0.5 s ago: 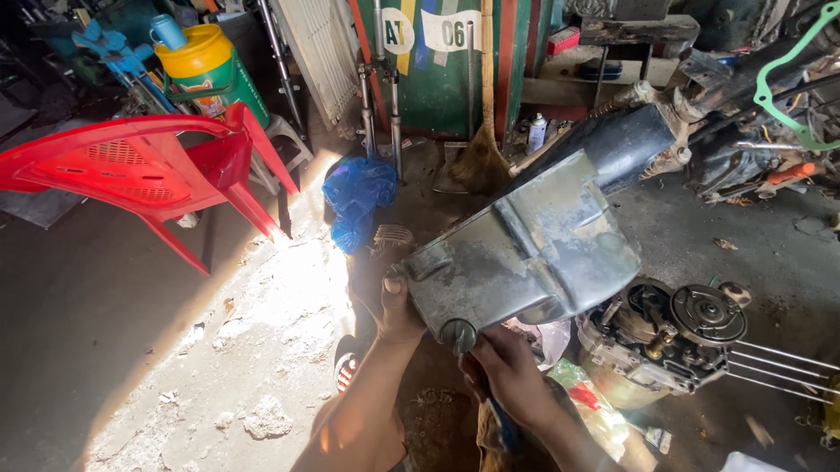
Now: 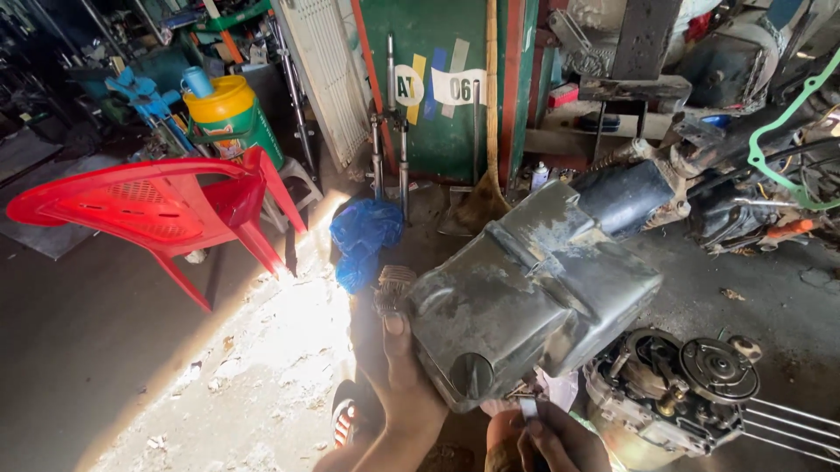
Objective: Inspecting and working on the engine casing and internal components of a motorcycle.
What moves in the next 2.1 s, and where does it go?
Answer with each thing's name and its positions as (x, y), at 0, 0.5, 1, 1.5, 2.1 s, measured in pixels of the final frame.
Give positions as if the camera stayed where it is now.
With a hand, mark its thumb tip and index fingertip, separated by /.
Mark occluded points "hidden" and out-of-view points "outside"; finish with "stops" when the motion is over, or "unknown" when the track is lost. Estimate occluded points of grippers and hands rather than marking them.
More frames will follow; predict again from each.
gray metal engine cover: (525, 295) (518, 291) (467, 266) (470, 258) (501, 279)
small metal scraper blade: (529, 412) (519, 408) (508, 404) (495, 399) (464, 384)
left hand: (386, 322)/(407, 292) (422, 315)/(439, 312) (373, 281)/(399, 269) (374, 285)/(395, 275) (414, 308)/(419, 314)
right hand: (535, 422)/(523, 415) (494, 437)/(486, 416) (447, 432)/(453, 381) (506, 407)/(498, 378) (471, 407)/(468, 381)

